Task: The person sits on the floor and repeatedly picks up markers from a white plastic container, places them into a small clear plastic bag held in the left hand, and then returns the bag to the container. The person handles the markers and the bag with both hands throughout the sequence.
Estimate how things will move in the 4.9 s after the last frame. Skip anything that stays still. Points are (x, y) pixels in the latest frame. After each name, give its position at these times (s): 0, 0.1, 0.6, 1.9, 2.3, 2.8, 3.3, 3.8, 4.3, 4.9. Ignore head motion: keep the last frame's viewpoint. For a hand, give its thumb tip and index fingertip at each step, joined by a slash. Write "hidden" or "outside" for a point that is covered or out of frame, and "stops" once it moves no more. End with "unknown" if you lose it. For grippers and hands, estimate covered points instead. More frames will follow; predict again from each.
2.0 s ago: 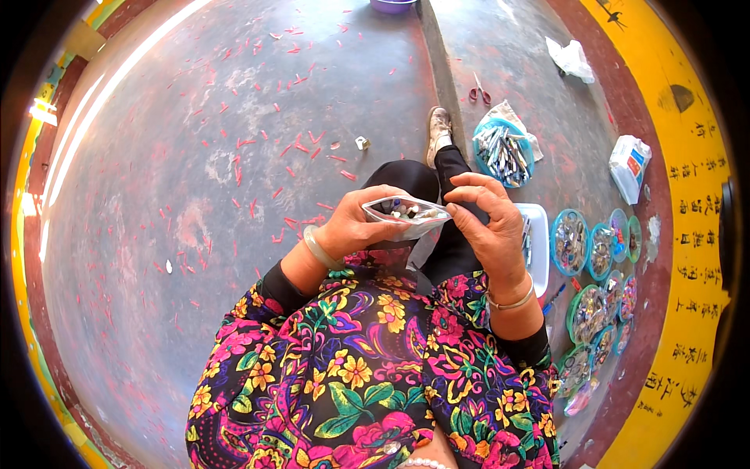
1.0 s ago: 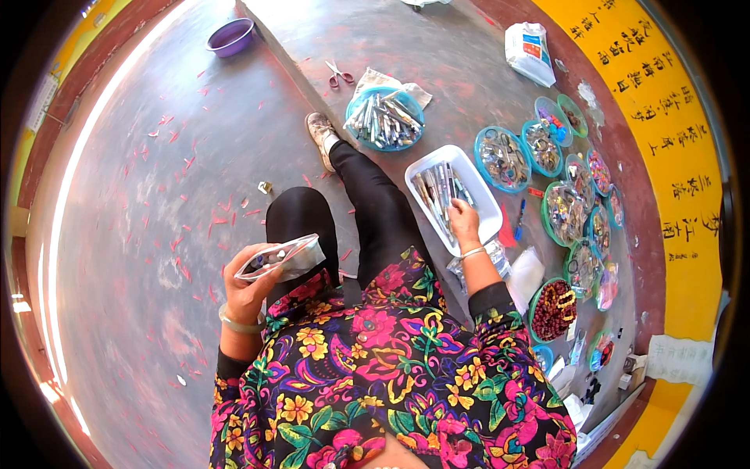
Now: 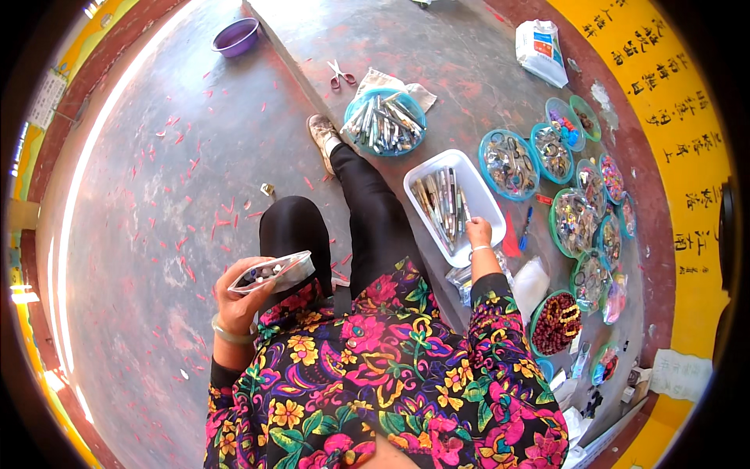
tan and white marker: (466, 209) (468, 208) (442, 187) (262, 272) hidden hidden hidden hidden hidden hidden
left hand: (269, 283)/(266, 263) (269, 284)/(266, 264) (272, 283)/(270, 261) (273, 283)/(271, 258) (268, 281)/(262, 250) (268, 285)/(262, 248) (271, 282)/(259, 251) (265, 281)/(255, 258) stops
right hand: (466, 221)/(468, 220) (472, 221)/(471, 221) (475, 204)/(472, 194) (269, 263)/(262, 256) (274, 259)/(258, 241) (364, 215)/(358, 208) (416, 210)/(410, 206) (457, 225)/(456, 221) (449, 223)/(452, 223) (489, 224)/(491, 224)

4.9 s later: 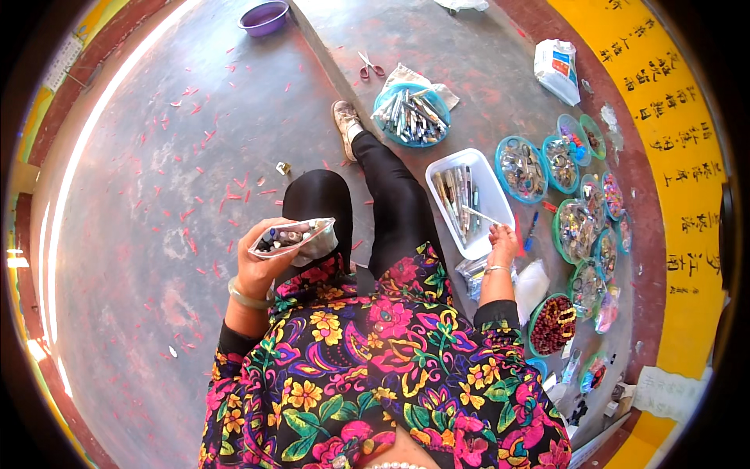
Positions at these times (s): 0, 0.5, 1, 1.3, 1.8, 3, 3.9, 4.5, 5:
cream marker: (484, 217) (485, 228) (422, 260) (449, 214) (316, 212) hidden hidden hidden hidden
left hand: (294, 248)/(293, 224) (300, 251)/(295, 223) (302, 250)/(300, 222) (305, 252)/(303, 221) (309, 252)/(306, 222) (302, 247)/(297, 216) (291, 251)/(289, 227) stops
right hand: (500, 224)/(502, 224) (510, 206)/(509, 200) (429, 269)/(417, 261) (441, 221)/(448, 192) (335, 201)/(331, 156) (310, 247)/(298, 225) (481, 224)/(481, 220) (469, 225)/(472, 232) (474, 211)/(475, 208)

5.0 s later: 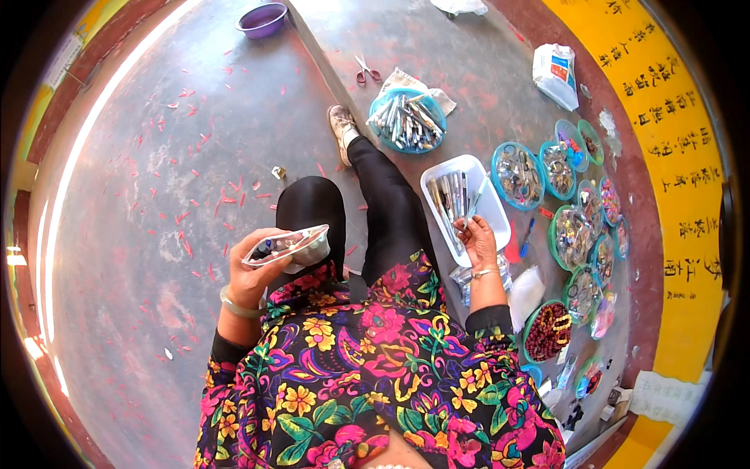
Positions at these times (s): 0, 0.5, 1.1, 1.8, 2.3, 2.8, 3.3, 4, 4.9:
mint green pen with clear barrel: (476, 200) (418, 195) (318, 225) (287, 240) (288, 241) hidden hidden hidden hidden
gray-blue pen with teal tip: hidden hidden hidden hidden hidden hidden (471, 219) (471, 214) (484, 166)
right hand: (470, 219)/(470, 216) (461, 194)/(466, 178) (356, 206)/(347, 187) (311, 218)/(296, 205) (298, 235)/(292, 226) (296, 250)/(291, 237) (426, 196)/(425, 186) (472, 231)/(477, 231) (511, 191)/(512, 186)

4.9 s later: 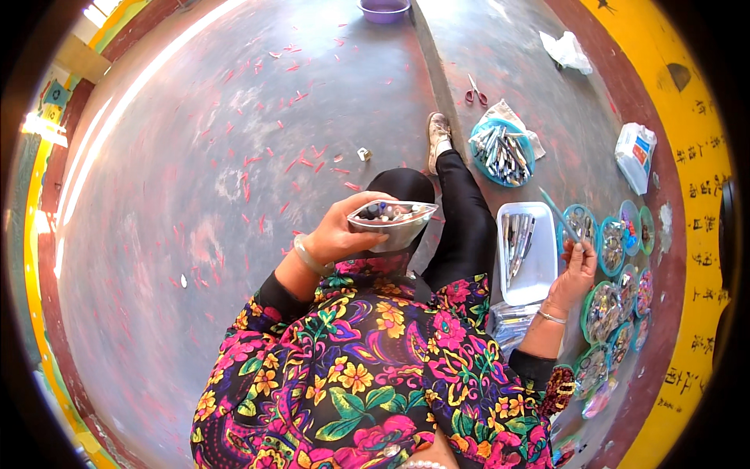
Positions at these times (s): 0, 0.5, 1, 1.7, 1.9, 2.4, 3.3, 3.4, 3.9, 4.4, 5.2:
gray-blue pen with teal tip: (560, 217) (464, 198) (437, 211) (414, 208) (407, 208) (397, 213) hidden hidden hidden hidden hidden
right hand: (577, 247)/(579, 243) (511, 212)/(520, 196) (482, 209)/(486, 195) (453, 191)/(445, 175) (442, 195)/(434, 179) (422, 205)/(415, 194) (401, 221)/(394, 208) (420, 215)/(414, 199) (535, 260)/(536, 256) (507, 271)/(507, 276) (514, 279)/(511, 278)

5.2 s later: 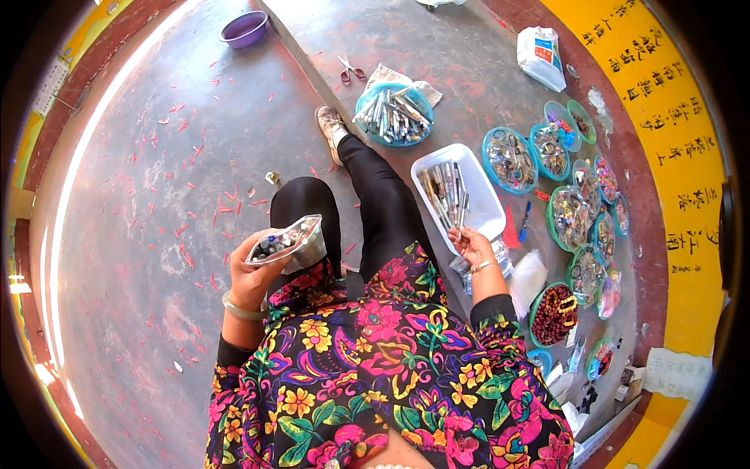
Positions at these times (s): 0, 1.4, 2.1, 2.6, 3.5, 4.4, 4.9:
brown and black marker: (462, 217) (279, 220) (275, 227) hidden hidden hidden hidden
right hand: (462, 228)/(458, 228) (294, 200)/(286, 166) (278, 235)/(272, 213) (290, 236)/(273, 227) (449, 171)/(444, 159) (453, 232)/(457, 229) (489, 198)/(488, 195)

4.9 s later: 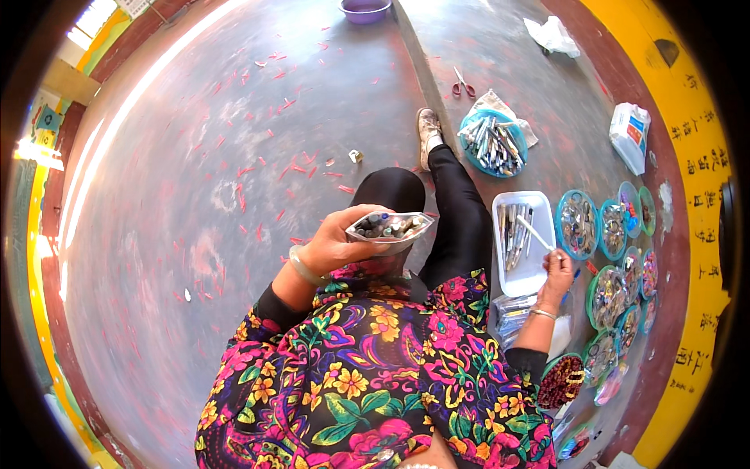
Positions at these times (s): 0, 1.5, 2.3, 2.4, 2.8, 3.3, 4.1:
pale ivory pen: (536, 234) (417, 230) (383, 228) hidden hidden hidden hidden
left hand: (383, 249)/(391, 215) (380, 252)/(392, 218) (379, 243)/(387, 211) (377, 243)/(386, 209) (376, 242)/(381, 207) (373, 241)/(375, 205) (374, 249)/(379, 212)
right hand: (553, 253)/(552, 250) (451, 220)/(450, 201) (399, 235)/(395, 222) (398, 238)/(391, 224) (404, 238)/(396, 224) (489, 212)/(493, 197) (529, 248)/(529, 245)

